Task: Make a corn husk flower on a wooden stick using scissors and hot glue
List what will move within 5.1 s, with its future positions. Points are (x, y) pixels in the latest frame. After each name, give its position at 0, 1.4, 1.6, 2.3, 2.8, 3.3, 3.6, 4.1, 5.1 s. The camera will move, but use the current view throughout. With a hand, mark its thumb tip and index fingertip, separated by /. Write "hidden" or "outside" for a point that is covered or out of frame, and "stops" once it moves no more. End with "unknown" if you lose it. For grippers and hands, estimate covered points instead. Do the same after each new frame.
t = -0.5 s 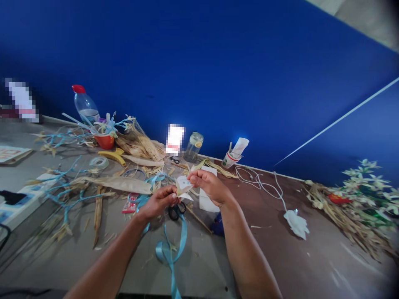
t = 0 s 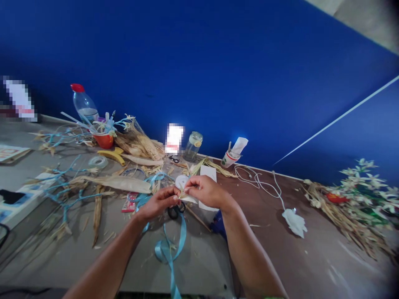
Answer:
small corn husk flower: (183, 196) (174, 191) (176, 189) (176, 187) (174, 183) (176, 184) (179, 187) (182, 193) (181, 196)
left hand: (178, 197)/(179, 199) (173, 192)/(172, 198) (174, 191)/(173, 197) (181, 191)/(179, 195) (173, 187)/(173, 193) (173, 188)/(173, 194) (175, 191)/(175, 197) (175, 194)/(176, 201) (177, 196)/(180, 203)
right hand: (187, 190)/(186, 194) (175, 195)/(176, 194) (178, 192)/(179, 192) (181, 190)/(181, 191) (178, 194)/(173, 187) (195, 176)/(188, 178) (181, 181)/(182, 186) (183, 188)/(184, 189) (185, 183)/(189, 187)

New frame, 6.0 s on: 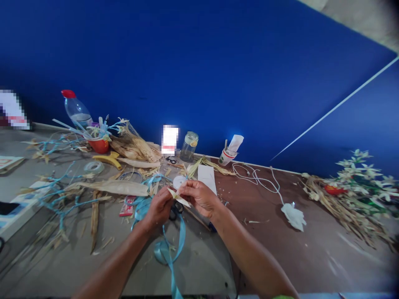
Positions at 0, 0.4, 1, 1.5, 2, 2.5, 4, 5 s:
small corn husk flower: (177, 196) (178, 197) (169, 183) (169, 179) (173, 182) (172, 180) (167, 177) (167, 176)
blue hot glue gun: (213, 228) (213, 228) (213, 228) (213, 228) (213, 228) (213, 228) (188, 196) (185, 199)
left hand: (174, 196)/(177, 202) (174, 197)/(178, 202) (171, 189)/(174, 194) (169, 187)/(172, 189) (173, 190)/(173, 199) (175, 191)/(175, 190) (168, 184)/(168, 184) (169, 184)/(169, 184)
right hand: (178, 191)/(182, 193) (181, 188)/(186, 191) (183, 188)/(184, 186) (182, 194)/(179, 193) (176, 187)/(176, 186) (180, 186)/(180, 185) (184, 210)/(186, 199) (182, 212)/(182, 207)

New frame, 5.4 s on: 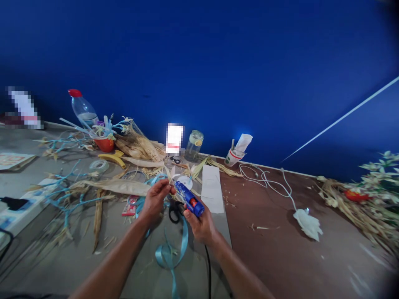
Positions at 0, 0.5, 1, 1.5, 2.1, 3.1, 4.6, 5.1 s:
blue hot glue gun: (190, 200) (189, 201) (189, 202) (190, 200) (189, 200) (193, 203) (217, 238) (217, 238)
right hand: (185, 211)/(185, 206) (184, 213)/(185, 210) (184, 213)/(185, 210) (185, 212)/(184, 207) (184, 212)/(185, 208) (187, 215)/(189, 210) (176, 192)/(172, 186) (172, 195)/(170, 183)

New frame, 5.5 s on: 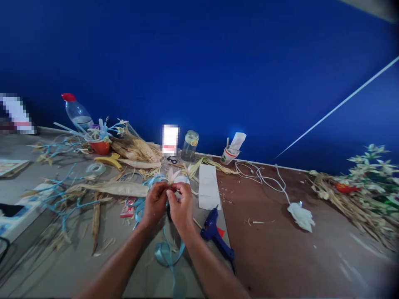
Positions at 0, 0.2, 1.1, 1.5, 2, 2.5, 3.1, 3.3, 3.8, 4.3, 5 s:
blue hot glue gun: (214, 233) (214, 233) (214, 233) (214, 233) (214, 231) (198, 216) (183, 199) (182, 200) (180, 200) (179, 202) (179, 203)
left hand: (171, 190)/(167, 188) (171, 190)/(172, 188) (171, 187)/(171, 185) (168, 185)/(167, 182) (169, 186)/(167, 183) (170, 186)/(170, 182) stops
right hand: (171, 191)/(171, 189) (173, 190)/(174, 188) (179, 187)/(177, 184) (208, 213)/(209, 202) (221, 242)/(219, 228) (196, 244)/(195, 220) (184, 211)/(184, 208) (182, 211)/(183, 211) (180, 212)/(181, 209) (179, 214)/(181, 214) (179, 214)/(181, 213)

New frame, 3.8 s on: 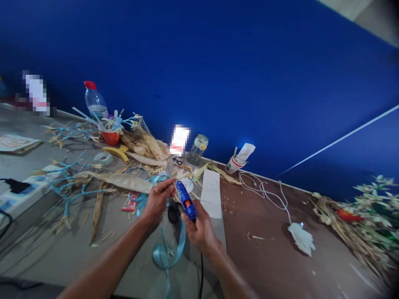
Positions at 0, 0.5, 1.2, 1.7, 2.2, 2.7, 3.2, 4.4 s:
small corn husk flower: (176, 176) (175, 176) (176, 176) (176, 175) (175, 176) (175, 177) (180, 184) (183, 185)
blue hot glue gun: (186, 202) (185, 204) (185, 205) (186, 203) (199, 212) (212, 240) (217, 246) (217, 246)
left hand: (176, 186)/(177, 179) (175, 186)/(175, 179) (175, 186)/(176, 180) (175, 186)/(176, 180) (175, 184)/(176, 180) (177, 186)/(174, 184) (177, 190)/(176, 190) (184, 193)/(181, 195)
right hand: (184, 215)/(185, 212) (183, 216)/(184, 216) (183, 216)/(184, 215) (182, 216)/(183, 215) (197, 227)/(198, 217) (215, 256)/(215, 238) (185, 198)/(181, 192) (196, 186)/(191, 183)

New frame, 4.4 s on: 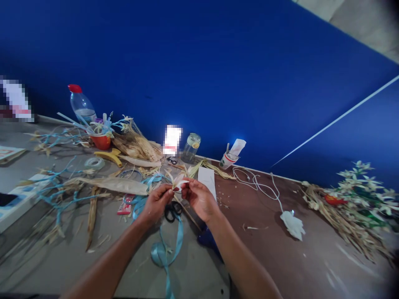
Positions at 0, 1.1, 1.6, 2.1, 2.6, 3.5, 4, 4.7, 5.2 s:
small corn husk flower: (176, 184) (179, 196) (178, 196) (177, 195) (174, 190) (158, 174) (157, 172) (150, 168) (144, 168)
left hand: (178, 191)/(175, 194) (181, 201)/(180, 200) (180, 199)/(180, 197) (178, 195)/(178, 198) (177, 194)/(177, 195) (164, 181)/(164, 181) (163, 180)/(162, 181) (156, 178)/(153, 177) (151, 176)/(148, 176)
right hand: (189, 184)/(184, 181) (184, 182)/(184, 189) (180, 191)/(184, 194) (191, 187)/(189, 195) (199, 185)/(201, 193) (191, 187)/(193, 199) (198, 182)/(198, 184) (171, 186)/(171, 186) (157, 178)/(159, 177)

